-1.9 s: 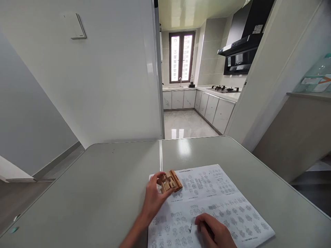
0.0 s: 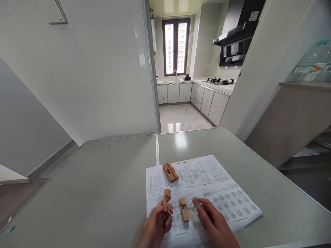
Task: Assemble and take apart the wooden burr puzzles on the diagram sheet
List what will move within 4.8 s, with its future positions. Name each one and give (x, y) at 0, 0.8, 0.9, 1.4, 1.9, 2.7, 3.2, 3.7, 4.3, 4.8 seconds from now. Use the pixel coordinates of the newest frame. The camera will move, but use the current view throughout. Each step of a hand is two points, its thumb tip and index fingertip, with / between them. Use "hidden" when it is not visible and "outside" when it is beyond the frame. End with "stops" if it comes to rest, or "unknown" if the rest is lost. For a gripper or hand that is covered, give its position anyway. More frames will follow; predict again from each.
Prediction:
light wooden notched block: (167, 201) (173, 203) (172, 203) (172, 204) (176, 214) (179, 214) (177, 207) (182, 209) (181, 207) (176, 204)
light wooden notched block with number mark: (197, 205) (197, 203) (194, 202) (191, 199) (181, 211) (181, 214) (180, 215) (179, 216) (180, 216) (177, 212)
left hand: (164, 203)/(172, 206) (169, 204)/(176, 206) (169, 204)/(175, 204) (168, 206)/(175, 202) (174, 214)/(175, 206) (177, 214)/(181, 209) (177, 215)/(180, 206) (185, 219)/(181, 203) (184, 221)/(181, 207) (180, 214)/(176, 201)
right hand: (198, 207)/(194, 206) (205, 201)/(193, 197) (201, 204)/(191, 196) (198, 199)/(193, 206) (188, 206)/(178, 206) (185, 207)/(177, 213) (188, 211)/(182, 211) (186, 212)/(192, 228) (188, 207)/(193, 233) (183, 217)/(180, 211)

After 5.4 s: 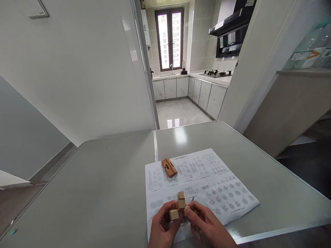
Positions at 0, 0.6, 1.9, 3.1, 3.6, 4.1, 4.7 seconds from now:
light wooden notched block: (180, 206) (177, 206) (180, 212) (172, 205) (185, 217) (196, 229) (184, 216)
light wooden notched block: (182, 196) (182, 196) (182, 196) (184, 203) (191, 217) (196, 227) (183, 217)
light wooden notched block with number mark: (178, 213) (177, 208) (178, 204) (169, 198) (183, 209) (195, 223) (183, 214)
left hand: (183, 215)/(180, 205) (174, 208)/(182, 205) (188, 227)/(178, 199) (178, 212)/(167, 192) (194, 237)/(180, 203) outside/(194, 214) (190, 236)/(181, 203)
right hand: (187, 207)/(186, 218) (183, 210)/(182, 213) (184, 200)/(182, 205) (185, 213)/(186, 211) (197, 223)/(196, 207) (198, 239)/(198, 214) (189, 210)/(188, 218)

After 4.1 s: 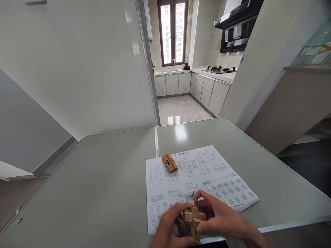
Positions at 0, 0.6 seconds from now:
light wooden notched block: (195, 222) (184, 210)
light wooden notched block: (195, 220) (184, 210)
light wooden notched block with number mark: (194, 216) (183, 208)
left hand: (202, 247)/(192, 208) (188, 228)/(181, 197)
right hand: (197, 232)/(197, 208) (189, 204)/(187, 212)

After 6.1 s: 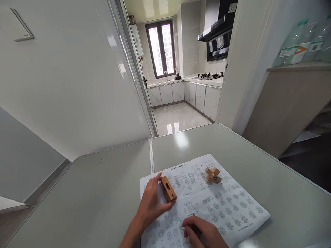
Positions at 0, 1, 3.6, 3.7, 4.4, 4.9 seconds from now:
flat brown slat with closed slot: (169, 189) (184, 218) (188, 208) stops
flat brown slat with narrow side notch: (165, 192) (179, 221) hidden hidden (164, 204) (163, 204)
flat brown slat with wide side notch: (167, 190) (182, 220) stops
left hand: (172, 201)/(164, 174) (186, 240)/(180, 199) unknown
right hand: (185, 227)/(183, 233) (185, 230)/(184, 213) (191, 216)/(188, 224) (190, 216)/(187, 224) (191, 216)/(187, 222) (193, 216)/(188, 218)

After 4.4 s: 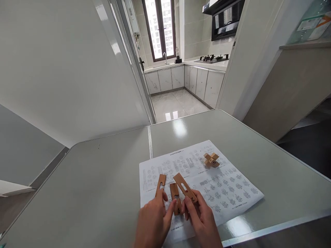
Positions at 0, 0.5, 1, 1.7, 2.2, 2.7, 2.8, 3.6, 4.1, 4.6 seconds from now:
flat brown slat with closed slot: (185, 188) (186, 188) (185, 188) (181, 188) (182, 192) (177, 194) (176, 195) (187, 190) (186, 191) (184, 189)
flat brown slat with wide side notch: (175, 198) (178, 198) (170, 190) (168, 192) (172, 194) (172, 195) (172, 195) (172, 202) (174, 204) (176, 196)
left hand: (170, 200)/(166, 203) (180, 199)/(178, 213) (168, 193)/(172, 202) (168, 196)/(172, 196) (172, 197)/(177, 206) (170, 198)/(177, 203) (169, 200)/(177, 199) (168, 204)/(171, 195) (167, 194)/(168, 192) (176, 188)/(175, 190)
right hand: (187, 196)/(183, 201) (189, 196)/(184, 198) (190, 194)/(184, 202) (186, 196)/(180, 201) (183, 199)/(178, 200) (180, 202)/(175, 194) (181, 203)/(175, 195) (189, 196)/(183, 189) (189, 196)/(181, 195) (188, 196)/(179, 196)

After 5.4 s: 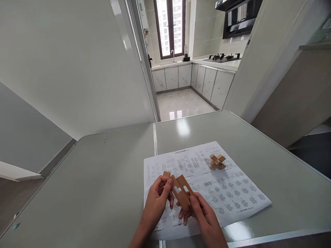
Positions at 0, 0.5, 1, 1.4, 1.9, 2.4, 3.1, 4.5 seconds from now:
flat brown slat with closed slot: (186, 189) (185, 189) (175, 153) (173, 155) (168, 157) (171, 154) (166, 161) (167, 164)
flat brown slat with wide side notch: (179, 193) (153, 181) (154, 158) (166, 160) (165, 162) (168, 159) (167, 162) (167, 162)
left hand: (172, 179)/(171, 188) (147, 172)/(151, 178) (154, 159)/(160, 160) (163, 160)/(164, 169) (164, 160)/(164, 171) (165, 163)/(170, 163) (165, 162)/(169, 167) (167, 164)/(172, 169)
right hand: (192, 196)/(182, 198) (191, 197)/(182, 201) (180, 155)/(175, 160) (177, 158)/(172, 158) (174, 165)/(167, 154) (178, 161)/(172, 150) (176, 166)/(166, 158) (176, 167)/(171, 164)

